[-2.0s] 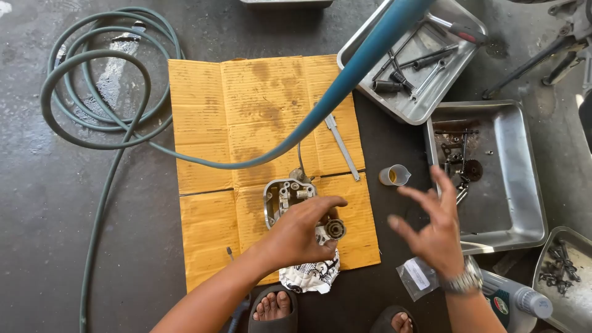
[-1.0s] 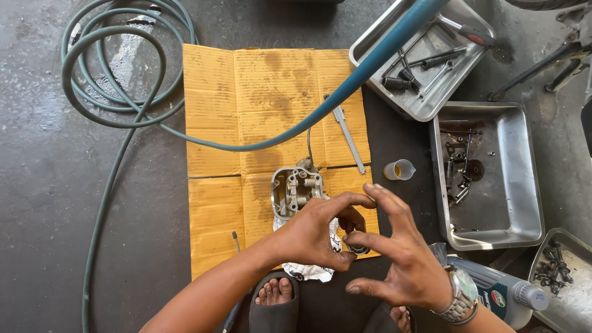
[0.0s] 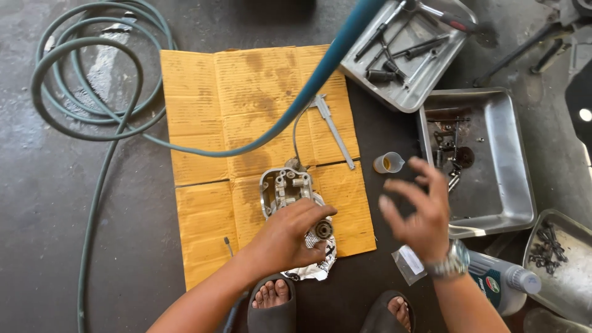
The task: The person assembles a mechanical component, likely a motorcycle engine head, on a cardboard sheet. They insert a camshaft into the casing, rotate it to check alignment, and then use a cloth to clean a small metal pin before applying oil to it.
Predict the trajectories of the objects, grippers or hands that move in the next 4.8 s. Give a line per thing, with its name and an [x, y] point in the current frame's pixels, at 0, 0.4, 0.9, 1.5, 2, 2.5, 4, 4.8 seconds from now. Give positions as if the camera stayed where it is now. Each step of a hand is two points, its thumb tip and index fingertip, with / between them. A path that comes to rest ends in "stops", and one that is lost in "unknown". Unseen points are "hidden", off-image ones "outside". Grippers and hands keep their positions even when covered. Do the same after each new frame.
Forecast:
steel camshaft: [322, 229] [313, 222] [304, 214] [323, 214] [334, 221] [333, 212] [318, 222] [340, 254]
left hand: [320, 242]/[334, 211] [288, 239]/[295, 230] [306, 229]/[315, 208] [313, 220]/[314, 202] [325, 228]/[326, 208] [323, 222]/[321, 200] [304, 235]/[310, 218] [328, 267]/[334, 253]
right hand: [383, 199]/[388, 184] [370, 180]/[384, 169] [370, 179]/[387, 166] [374, 241]/[373, 200] [344, 260]/[344, 214] [333, 263]/[336, 225] [384, 181]/[399, 167] [359, 300]/[350, 249]

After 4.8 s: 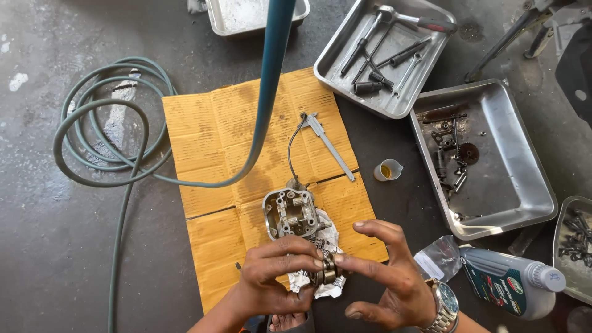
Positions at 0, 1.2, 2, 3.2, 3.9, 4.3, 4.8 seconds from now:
steel camshaft: [327, 267] [329, 253] [330, 269] [256, 223] [252, 232] [257, 231] [256, 235]
left hand: [316, 281]/[320, 266] [310, 291]/[324, 278] [317, 314]/[321, 299] [256, 234]/[245, 219] [250, 245]/[239, 228] stops
right hand: [351, 312]/[339, 260] [383, 292]/[345, 271] [368, 256]/[338, 264] [322, 235]/[327, 213] [370, 197]/[373, 181] [371, 182]/[386, 169] [386, 178]/[393, 166]

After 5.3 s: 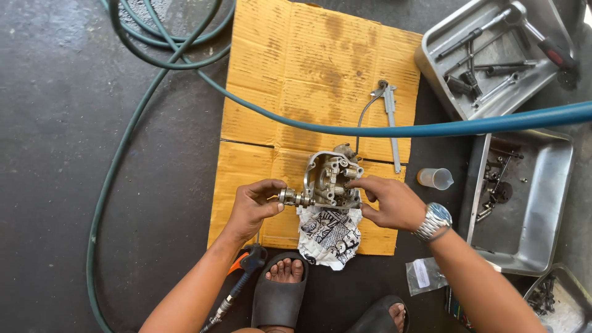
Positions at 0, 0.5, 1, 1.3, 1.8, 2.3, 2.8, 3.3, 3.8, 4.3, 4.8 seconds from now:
steel camshaft: [295, 198] [287, 200] [287, 201] [287, 203] [290, 204] [293, 206] [300, 187] [315, 175] [312, 177] [323, 177] [319, 175]
left hand: [285, 207]/[281, 184] [277, 209]/[273, 187] [278, 212]/[274, 190] [278, 212]/[273, 190] [280, 215]/[277, 192] [284, 215]/[281, 192] [292, 196]/[287, 176] [311, 187]/[306, 165] [313, 188]/[310, 167] [314, 185]/[318, 168] [310, 188]/[316, 168]
right hand: [365, 203]/[350, 183] [363, 201]/[339, 179] [365, 190]/[341, 176] [364, 187]/[348, 182] [368, 187]/[350, 180] [367, 196]/[344, 181] [370, 202]/[363, 180] [375, 211]/[378, 196] [354, 182]/[351, 168] [349, 185]/[344, 176] [347, 182]/[343, 176]

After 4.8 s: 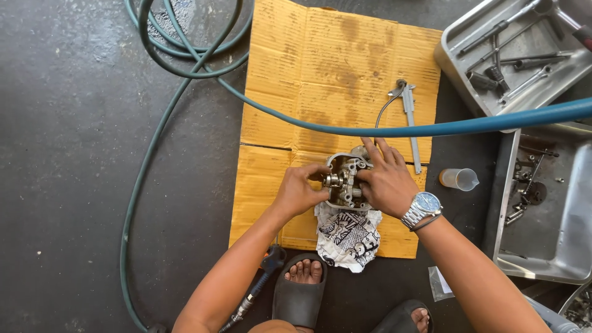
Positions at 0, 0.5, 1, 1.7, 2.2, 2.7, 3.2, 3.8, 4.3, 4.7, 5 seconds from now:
right hand: [364, 187]/[360, 180] [361, 187]/[359, 181] [358, 188]/[355, 179] [361, 189]/[356, 180] [370, 178]/[364, 165] [361, 189]/[354, 176] stops

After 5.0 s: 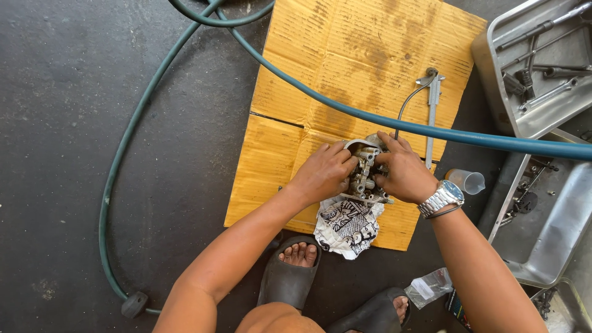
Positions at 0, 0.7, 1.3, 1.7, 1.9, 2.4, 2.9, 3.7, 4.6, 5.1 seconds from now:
steel camshaft: [357, 172] [360, 171] [360, 171] [360, 172] [359, 171] [359, 169] [362, 176] [367, 184] [357, 176] [357, 176]
aluminium engine cylinder head: [365, 171] [367, 170] [368, 172] [368, 172] [368, 171] [369, 172] [371, 177] [371, 182] [362, 177] [362, 176]
left hand: [345, 178]/[353, 161] [345, 175]/[352, 163] [348, 183]/[345, 169] [341, 181]/[345, 168] [344, 182]/[346, 169] [353, 187]/[351, 173] [354, 191]/[351, 177] [356, 199]/[351, 186] [348, 184]/[345, 175] [348, 186]/[346, 174]
right hand: [377, 179]/[373, 171] [379, 180]/[376, 171] [384, 178]/[375, 166] [392, 181]/[390, 165] [391, 187]/[391, 170] [392, 189]/[394, 172] [395, 192]/[404, 180] [393, 191]/[389, 188] [387, 191]/[383, 186] [385, 192]/[381, 185]

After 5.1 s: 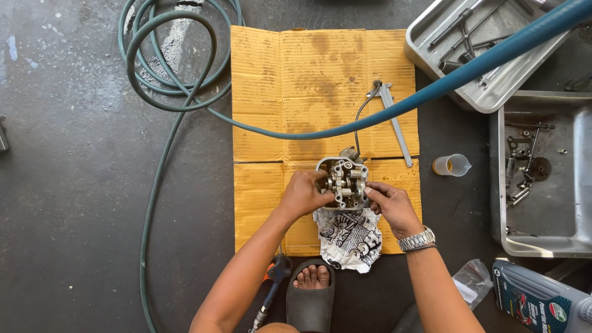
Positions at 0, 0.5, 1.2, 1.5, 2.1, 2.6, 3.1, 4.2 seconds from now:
left hand: [331, 195]/[327, 186] [330, 196]/[329, 186] [328, 194]/[328, 182] [327, 193]/[328, 180] [327, 192]/[329, 178] [327, 192]/[327, 173] [330, 190]/[328, 170] [322, 194]/[324, 178]
right hand: [367, 191]/[365, 187] [370, 189]/[364, 186] [371, 188]/[367, 185] [360, 184]/[358, 175] [356, 192]/[352, 178] stops

